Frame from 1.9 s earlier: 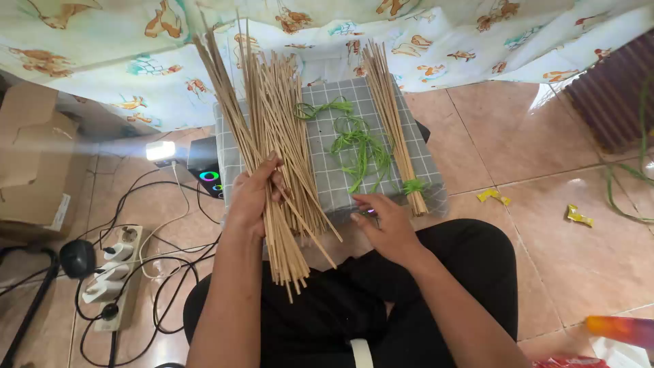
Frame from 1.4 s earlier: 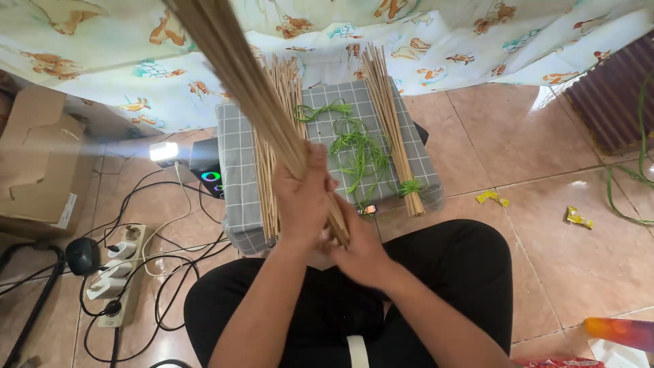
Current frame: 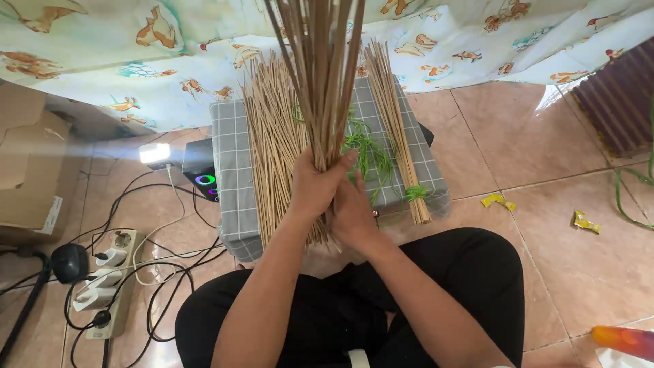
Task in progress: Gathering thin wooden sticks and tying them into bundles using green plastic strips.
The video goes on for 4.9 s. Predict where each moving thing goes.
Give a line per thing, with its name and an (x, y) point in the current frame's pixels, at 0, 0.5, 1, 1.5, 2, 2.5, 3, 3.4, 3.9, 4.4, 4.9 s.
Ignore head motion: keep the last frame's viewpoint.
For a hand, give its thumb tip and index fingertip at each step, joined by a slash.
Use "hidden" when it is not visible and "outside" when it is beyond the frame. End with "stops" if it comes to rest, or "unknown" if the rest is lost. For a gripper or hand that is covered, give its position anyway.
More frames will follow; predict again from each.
bundle of thin wooden sticks: (324, 102) (312, 101) (286, 106) (441, 104) (480, 108) (481, 115) (478, 109) (435, 102) (294, 106) (295, 104) (216, 129)
left hand: (352, 153)/(341, 149) (341, 149)/(348, 160) (347, 149)/(354, 176) (148, 169)/(144, 171) (209, 206)/(205, 212) (208, 209)/(205, 215) (209, 210)/(205, 213) (170, 171)/(154, 169) (355, 162)/(367, 178) (338, 147)/(342, 167) (292, 144)/(310, 166)
right hand: (325, 199)/(323, 168) (322, 194)/(323, 173) (326, 209)/(335, 162) (394, 193)/(386, 172) (395, 184)/(391, 167) (394, 184)/(392, 168) (391, 183)/(391, 166) (385, 191)/(382, 171) (337, 233)/(336, 225) (384, 185)/(381, 175) (332, 221)/(348, 174)

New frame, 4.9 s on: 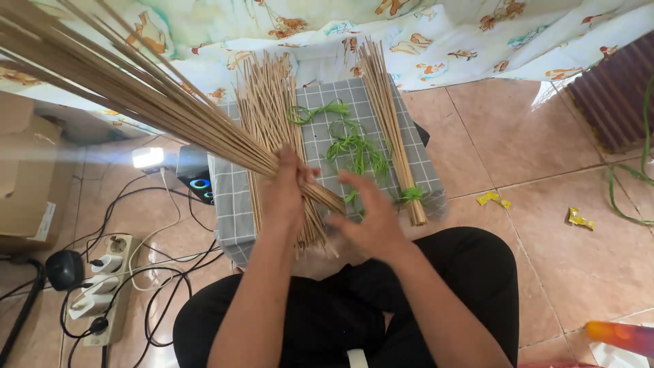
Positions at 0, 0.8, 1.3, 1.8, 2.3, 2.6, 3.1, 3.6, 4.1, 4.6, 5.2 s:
bundle of thin wooden sticks: (204, 128) (188, 133) (200, 130) (243, 140) (239, 144) (231, 152) (250, 134) (204, 142) (164, 154) (206, 136) (213, 146)
left hand: (283, 142)/(301, 163) (253, 161)/(269, 185) (265, 166)/(278, 184) (290, 172)/(304, 176) (290, 167)/(299, 164) (278, 167)/(291, 165) (299, 174)/(308, 168) (296, 175)/(300, 169) (247, 167)/(261, 159) (276, 168)/(293, 158) (282, 172)/(294, 186)
right hand: (324, 219)/(341, 172) (338, 224)/(329, 208) (389, 230)/(377, 229) (383, 233)/(370, 238) (359, 226)/(362, 217) (340, 256)/(340, 237) (337, 217)/(336, 208) (337, 217)/(324, 201) (339, 198)/(338, 189) (381, 215)/(374, 207) (342, 232)/(339, 215)

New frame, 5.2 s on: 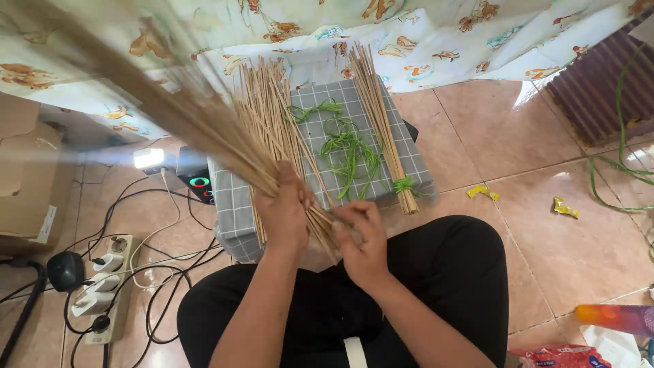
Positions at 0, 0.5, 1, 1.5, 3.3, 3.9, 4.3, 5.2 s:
bundle of thin wooden sticks: (215, 138) (236, 126) (163, 95) (168, 93) (233, 111) (218, 131) (243, 125) (210, 131)
green plastic strip: (316, 108) (316, 108) (316, 108) (307, 104) (314, 145) (362, 183) (359, 175) (352, 155)
left hand: (280, 161)/(291, 175) (297, 164)/(305, 166) (225, 133)/(225, 136) (241, 121)/(244, 114) (278, 149)/(286, 151) (273, 152)/(277, 137) (304, 158)/(320, 161) (283, 157)/(282, 172)
right hand: (337, 218)/(334, 203) (309, 248)/(318, 195) (342, 198)/(345, 178) (329, 98)/(324, 89) (528, 215)/(557, 142) (394, 176)/(390, 160) (322, 228)/(316, 219) (323, 217)/(323, 210)

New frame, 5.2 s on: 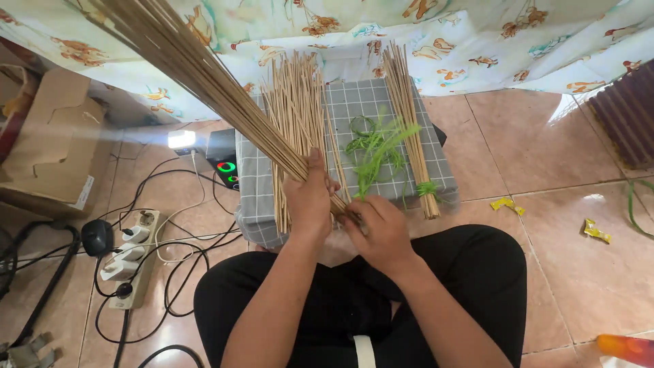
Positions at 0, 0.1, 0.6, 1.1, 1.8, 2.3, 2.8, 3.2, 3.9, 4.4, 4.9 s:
bundle of thin wooden sticks: (243, 118) (242, 119) (239, 128) (270, 113) (251, 179) (263, 252) (292, 289) (279, 273) (237, 248) stops
green plastic strip: (380, 153) (375, 152) (371, 174) (362, 179) (378, 184) (416, 172) (362, 199) (351, 199) (422, 242) (422, 264) (423, 257)
left hand: (311, 149)/(308, 163) (310, 146)/(302, 165) (293, 145)/(310, 157) (329, 149)/(339, 182) (368, 239)/(361, 219) (358, 255)/(345, 234) (364, 289)/(358, 229) (359, 252)/(355, 242) (361, 239)/(351, 243) stops
right hand: (345, 212)/(347, 206) (348, 210)/(347, 205) (336, 225)/(344, 192) (345, 225)/(351, 225) (381, 235)/(391, 229) (419, 208)/(421, 146) (385, 219)/(380, 210) (367, 241)/(389, 196) (396, 234)/(375, 224) (393, 230)/(385, 220) (395, 246)/(379, 245)

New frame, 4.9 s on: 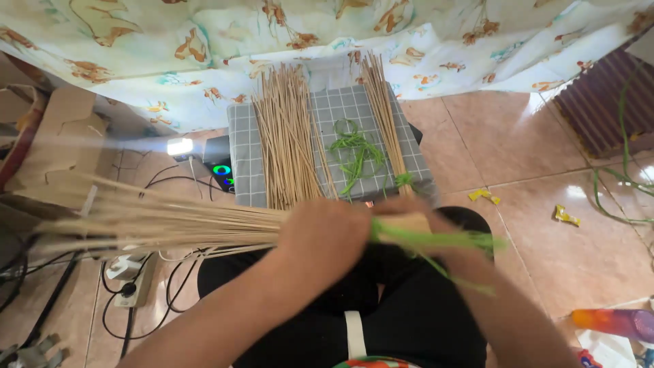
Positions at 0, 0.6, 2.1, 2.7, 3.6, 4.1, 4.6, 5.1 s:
bundle of thin wooden sticks: (240, 226) (219, 233) (214, 255) (340, 278) (340, 253) (343, 260) (336, 255) (329, 256)
green plastic strip: (404, 235) (366, 213) (361, 237) (363, 192) (355, 187) (358, 186) (370, 187) (356, 196)
left hand: (348, 218)/(343, 228) (333, 214)/(327, 221) (330, 232)/(329, 229) (369, 198)/(372, 212) (347, 169)/(357, 168) (356, 172)/(360, 171) (360, 168)/(365, 160) (340, 163)/(335, 188)
right hand: (380, 228)/(366, 228) (380, 276)/(375, 272) (380, 235)/(386, 236) (378, 206)/(379, 218) (375, 179)/(372, 192) (368, 186)/(361, 177) (356, 187)/(350, 186) (344, 200)/(344, 195)

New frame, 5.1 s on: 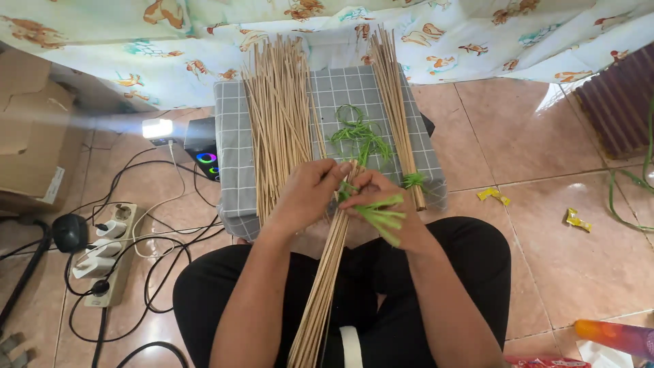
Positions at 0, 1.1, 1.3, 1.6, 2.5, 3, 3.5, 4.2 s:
green plastic strip: (360, 203) (370, 188) (366, 190) (369, 196) (364, 206) (366, 186) (368, 181) (348, 184)
left hand: (342, 165)/(334, 193) (346, 194)/(354, 191) (345, 204)/(353, 188) (346, 197)/(350, 193) (349, 179)/(350, 197) (358, 198)/(360, 199) (356, 190)/(360, 185) (346, 192)/(352, 192)
right hand: (345, 209)/(346, 202) (361, 189)/(362, 207) (359, 195)/(361, 213) (364, 200)/(356, 202) (353, 208)/(352, 199) (364, 177)/(362, 198) (363, 180)/(360, 190) (354, 196)/(354, 177)

